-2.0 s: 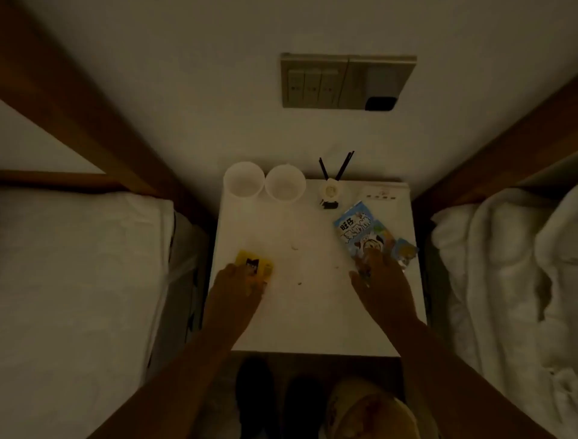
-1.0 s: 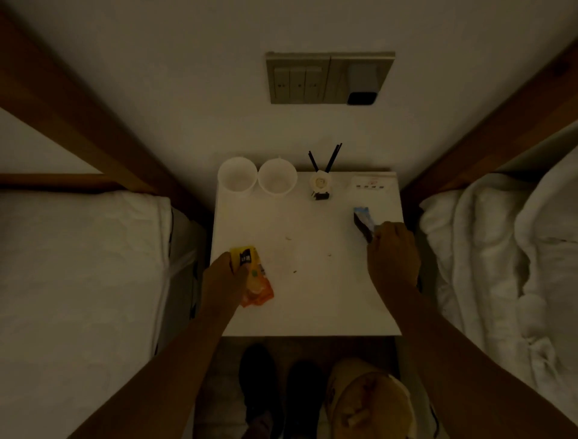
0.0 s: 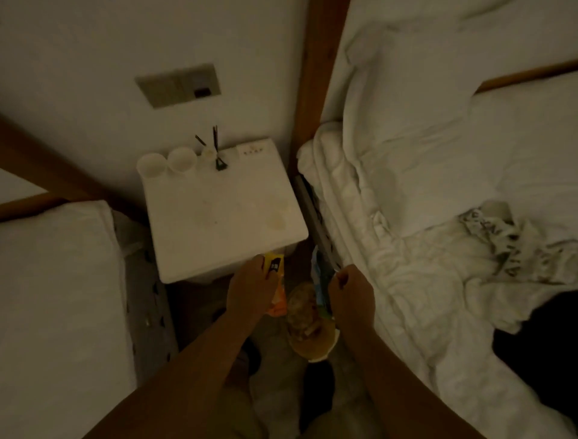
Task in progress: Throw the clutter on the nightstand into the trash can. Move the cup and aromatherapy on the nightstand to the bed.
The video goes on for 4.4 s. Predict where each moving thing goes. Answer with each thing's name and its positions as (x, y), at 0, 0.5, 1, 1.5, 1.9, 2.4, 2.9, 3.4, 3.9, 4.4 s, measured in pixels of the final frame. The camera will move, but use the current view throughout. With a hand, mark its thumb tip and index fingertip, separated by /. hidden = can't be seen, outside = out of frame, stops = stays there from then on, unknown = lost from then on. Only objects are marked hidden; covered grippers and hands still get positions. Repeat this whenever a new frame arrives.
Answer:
yellow-orange snack wrapper: (276, 284) (313, 316) (307, 313) hidden hidden hidden hidden hidden hidden hidden
blue snack wrapper: (322, 281) (334, 321) (319, 314) (312, 326) (312, 326) hidden hidden hidden hidden hidden
white cup: (153, 167) (153, 167) (153, 167) (153, 167) (153, 167) (153, 167) (153, 167) (153, 167) (152, 168) (145, 183)
white cup: (182, 162) (182, 162) (182, 162) (182, 162) (182, 162) (182, 162) (182, 162) (182, 162) (186, 163) (173, 172)
left hand: (271, 269)/(267, 273) (304, 310)/(303, 312) (306, 316)/(302, 311) (308, 309)/(306, 313) (287, 317)/(274, 303) (148, 265)/(137, 253) (124, 195)/(115, 185) (167, 181)/(136, 164) (168, 174)/(126, 155) (153, 180)/(129, 175)
right hand: (337, 277)/(335, 282) (344, 317)/(344, 323) (324, 316)/(323, 317) (327, 314)/(326, 318) (321, 312)/(321, 316) (225, 248)/(231, 224) (157, 191)/(173, 165) (171, 176)/(183, 147) (177, 178)/(191, 146) (160, 184)/(171, 159)

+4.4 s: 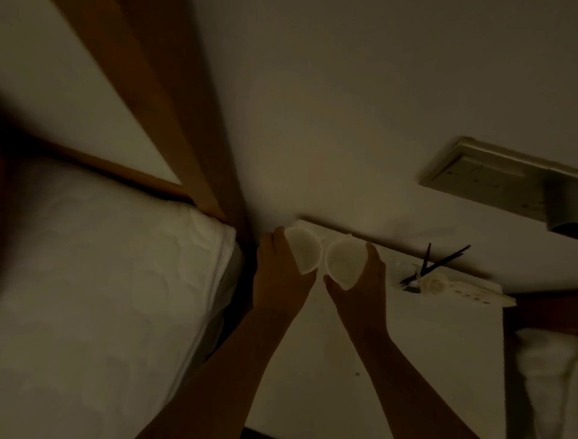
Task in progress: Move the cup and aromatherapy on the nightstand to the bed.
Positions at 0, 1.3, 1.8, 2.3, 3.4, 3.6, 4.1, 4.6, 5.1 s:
white cup: (300, 250) outside stops
white cup: (348, 262) outside outside stops
reed diffuser with white flower: (424, 281) (424, 281) (424, 281) (424, 281) (424, 281) (414, 281) (405, 284) (215, 323) outside
small white sign card: (479, 295) (479, 295) (479, 295) (479, 295) (479, 295) (479, 295) (460, 292) (321, 292) (77, 338)
left hand: (317, 259)/(289, 229) outside outside outside (408, 301)/(399, 258) (415, 299)/(403, 257) (409, 294)/(402, 266) (242, 336)/(224, 314) (23, 419)/outside
right hand: (323, 272)/(359, 243) outside outside (94, 425)/(109, 406) (511, 316)/(537, 287) (489, 303)/(498, 281) (476, 296)/(471, 285) (330, 289)/(326, 279) (91, 323)/(94, 324)

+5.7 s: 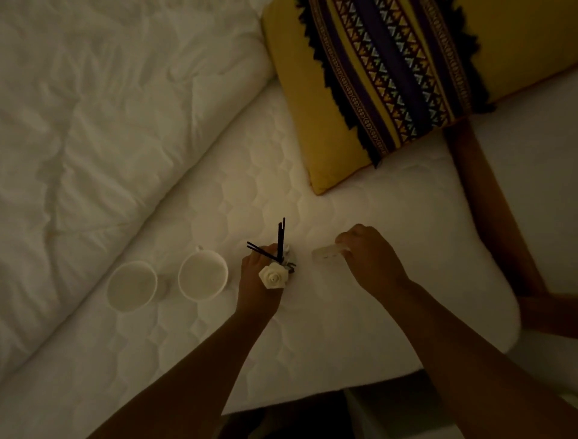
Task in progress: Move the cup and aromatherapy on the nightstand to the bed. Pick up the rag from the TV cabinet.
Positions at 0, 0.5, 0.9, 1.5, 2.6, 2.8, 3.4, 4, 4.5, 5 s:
left hand: (290, 275)/(284, 250) (284, 305)/(266, 272) (343, 373)/(331, 339) unknown
right hand: (348, 248)/(339, 241) (359, 266)/(367, 228) (403, 361)/(410, 336) unknown

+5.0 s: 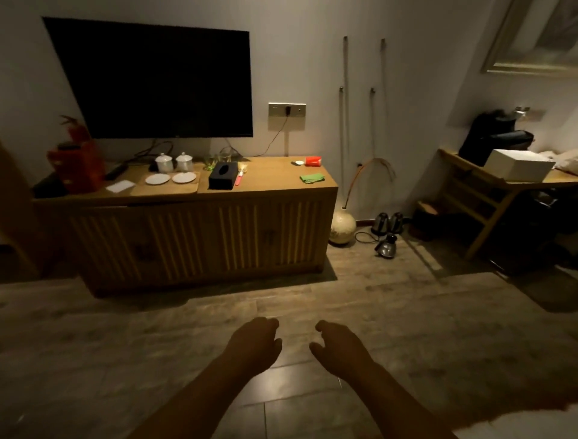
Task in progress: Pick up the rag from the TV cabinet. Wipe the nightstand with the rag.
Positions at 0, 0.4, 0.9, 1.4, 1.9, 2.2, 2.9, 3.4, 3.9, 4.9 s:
green rag: (312, 178) (312, 178) (312, 178) (312, 178) (312, 178) (312, 182) (329, 185) (347, 242) (292, 406) hidden
left hand: (282, 339)/(278, 323) (297, 241)/(296, 234) (302, 204)/(301, 206) (301, 177)/(301, 179) (310, 173)/(307, 170) (309, 177)/(306, 177) (328, 177)/(327, 176) (351, 227)/(360, 230) (307, 388)/(314, 384) unknown
right hand: (308, 342)/(315, 325) (308, 249)/(313, 241) (310, 206)/(311, 209) (311, 174)/(313, 176) (315, 173)/(315, 169) (317, 175)/(314, 171) (332, 183)/(333, 181) (345, 241)/(347, 237) (283, 402)/(282, 428) unknown

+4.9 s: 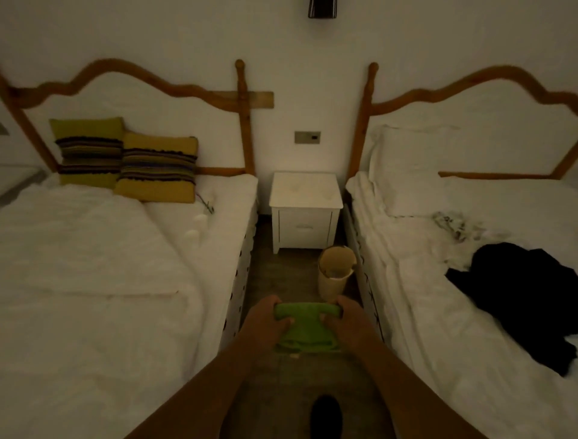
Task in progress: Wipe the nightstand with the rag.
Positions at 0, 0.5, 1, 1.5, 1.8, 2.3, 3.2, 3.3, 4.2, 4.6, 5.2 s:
green rag: (308, 327) (309, 213) (292, 178) (294, 183) (289, 191) (287, 199) (288, 186) (289, 183) (295, 189) (297, 199) (304, 187)
left hand: (291, 316)/(283, 310) (297, 202)/(296, 201) (281, 170)/(281, 169) (284, 177)/(285, 176) (281, 188)/(281, 185) (276, 197)/(276, 192) (286, 191)/(287, 183) (287, 187)/(288, 180) (294, 194)/(295, 186) (296, 204)/(296, 197) (305, 190)/(304, 184)
right hand: (321, 313)/(325, 309) (320, 201)/(322, 199) (299, 173)/(301, 172) (302, 181)/(302, 179) (297, 189)/(298, 187) (295, 196)/(297, 192) (288, 190)/(290, 182) (289, 186)/(290, 180) (296, 192)/(296, 185) (296, 202)/(298, 197) (304, 189)/(306, 184)

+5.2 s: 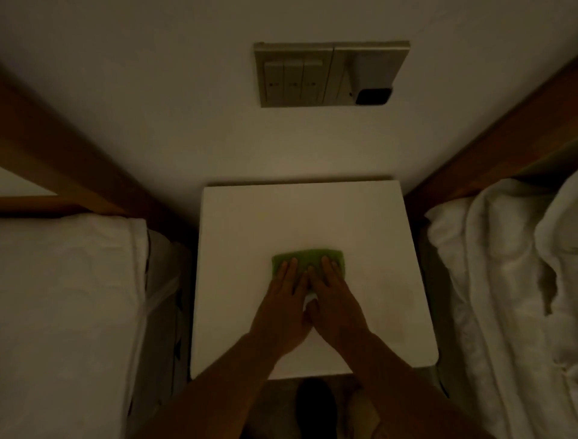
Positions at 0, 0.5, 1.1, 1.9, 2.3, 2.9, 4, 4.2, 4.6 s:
green rag: (308, 270) (307, 189) (343, 302) (359, 291) (360, 201) (385, 233) (308, 353) (256, 352) (212, 352)
left hand: (313, 302)/(307, 264) (308, 220)/(306, 186) (353, 343)/(340, 300) (361, 320)/(357, 288) (358, 220)/(353, 198) (382, 261)/(382, 230) (306, 396)/(304, 349) (261, 406)/(250, 354) (225, 385)/(206, 345)
right hand: (309, 295)/(313, 261) (324, 208)/(312, 184) (346, 336)/(349, 298) (362, 318)/(363, 285) (375, 222)/(367, 198) (399, 257)/(392, 229) (312, 391)/(312, 347) (255, 392)/(257, 345) (222, 391)/(213, 344)

